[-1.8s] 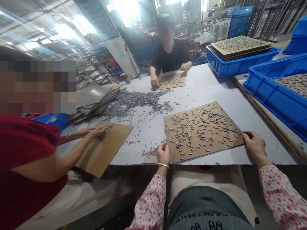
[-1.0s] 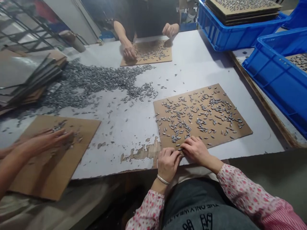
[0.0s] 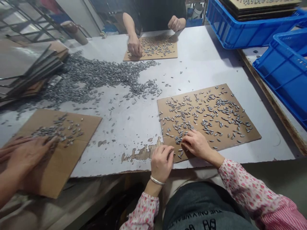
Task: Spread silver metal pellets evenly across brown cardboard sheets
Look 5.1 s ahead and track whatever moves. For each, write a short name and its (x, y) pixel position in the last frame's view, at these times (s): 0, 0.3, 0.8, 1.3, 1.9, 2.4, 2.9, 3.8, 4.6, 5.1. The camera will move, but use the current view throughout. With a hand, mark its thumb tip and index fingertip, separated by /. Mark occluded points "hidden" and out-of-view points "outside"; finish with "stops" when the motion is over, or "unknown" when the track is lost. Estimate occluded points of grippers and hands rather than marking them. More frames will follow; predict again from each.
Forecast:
left hand: (173, 151)/(175, 149) (174, 147)/(176, 145) (170, 146)/(172, 148) (172, 148)/(174, 147) (174, 139)/(173, 141) (174, 145)/(175, 145) (177, 144)/(175, 146) (163, 146)/(164, 145) (178, 155)/(178, 154) (179, 155)/(179, 154)
right hand: (181, 144)/(182, 144) (185, 139)/(184, 139) (180, 142)/(180, 143) (179, 144)/(180, 145) (181, 140)/(182, 141) (183, 143)/(184, 143) (178, 137)/(178, 137) (179, 149)/(182, 149) (188, 151)/(191, 151) (192, 152)/(195, 153)

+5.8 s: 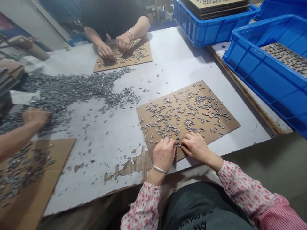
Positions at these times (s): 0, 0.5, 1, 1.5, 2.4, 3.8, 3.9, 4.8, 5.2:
left hand: (176, 144)/(175, 145) (174, 148)/(173, 148) (174, 146)/(173, 147) (177, 145)/(176, 146) (177, 147)/(177, 147) (178, 142)/(177, 143) (179, 144)/(178, 146) (181, 147)/(180, 148) (193, 138)/(191, 139)
right hand: (182, 146)/(184, 146) (183, 149)/(185, 150) (180, 146)/(183, 146) (192, 139)/(193, 141) (189, 141)/(192, 143) (193, 135)/(193, 136) (197, 136)/(197, 137) (201, 140)/(202, 141) (195, 146)/(196, 146)

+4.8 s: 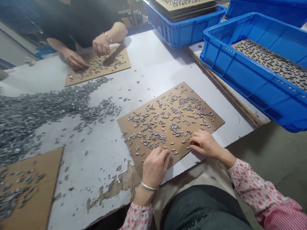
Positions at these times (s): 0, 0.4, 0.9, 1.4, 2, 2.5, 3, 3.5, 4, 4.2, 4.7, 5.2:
left hand: (170, 155)/(169, 156) (180, 144)/(179, 144) (179, 146)/(177, 148) (177, 141)/(176, 143) (176, 137)/(175, 139) (175, 140)/(176, 141) (178, 134)/(177, 137) (177, 135)/(177, 137) (178, 136)/(178, 137) (181, 137)/(180, 139) (173, 137)/(173, 137) (174, 140)/(174, 143)
right hand: (189, 144)/(191, 144) (183, 151)/(185, 151) (189, 141)/(190, 141) (185, 138)/(184, 137) (184, 144)/(185, 144) (183, 138)/(183, 138) (184, 139)/(185, 140) (191, 136)/(191, 136) (190, 139)/(192, 139) (188, 132)/(190, 132) (189, 132)/(191, 133) (191, 138)/(192, 138)

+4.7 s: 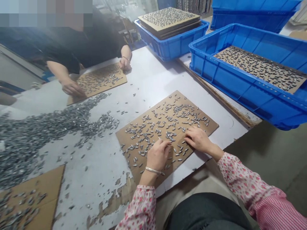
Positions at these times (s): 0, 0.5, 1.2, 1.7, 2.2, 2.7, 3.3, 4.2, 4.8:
left hand: (169, 145)/(170, 145) (171, 148)/(171, 151) (172, 144)/(171, 146) (173, 142)/(173, 144) (173, 142)/(173, 144) (182, 141)/(181, 143) (192, 139)/(190, 141) (183, 131)/(181, 131) (186, 136)/(186, 138)
right hand: (185, 138)/(187, 139) (187, 144)/(188, 145) (191, 142)/(191, 143) (196, 138)/(195, 138) (188, 144)/(190, 144) (194, 136)/(194, 136) (196, 139)/(197, 140) (195, 139)/(197, 139) (195, 131)/(196, 132)

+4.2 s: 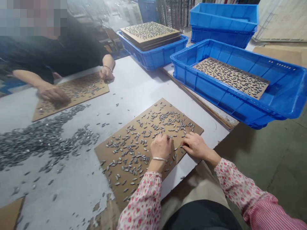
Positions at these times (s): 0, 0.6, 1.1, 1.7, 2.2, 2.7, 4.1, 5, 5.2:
brown cardboard sheet with silver pellets: (150, 144) (150, 144) (150, 144) (150, 144) (150, 144) (150, 144) (155, 150) (155, 153) (155, 153)
left hand: (171, 139)/(169, 140) (173, 144)/(174, 146) (174, 143)/(175, 144) (174, 147)/(175, 148) (180, 138)/(180, 139) (185, 135)/(183, 137) outside/(105, 226) (119, 220)/(124, 212) (137, 194)/(140, 192)
right hand: (183, 146)/(185, 146) (183, 138)/(184, 139) (186, 141)/(187, 142) (185, 146)/(188, 146) (189, 140)/(190, 140) (189, 139)/(191, 140) (200, 135)/(198, 131) (193, 145)/(193, 141) (159, 173)/(161, 171)

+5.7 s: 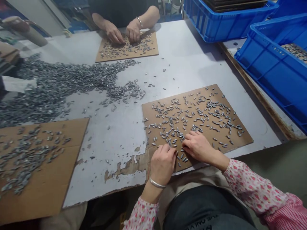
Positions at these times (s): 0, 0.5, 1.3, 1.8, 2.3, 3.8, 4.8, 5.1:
left hand: (175, 152)/(175, 153) (175, 146)/(173, 149) (174, 143)/(173, 144) (173, 142)/(173, 142) (176, 141)/(176, 142) (181, 137)/(179, 139) (193, 133)/(191, 135) (189, 129)/(189, 129)
right hand: (184, 146)/(186, 147) (182, 141)/(184, 143) (185, 138)/(187, 139) (185, 138)/(186, 139) (184, 138)/(185, 137) (199, 138)/(200, 138) (196, 134)/(198, 135) (201, 135)/(202, 137)

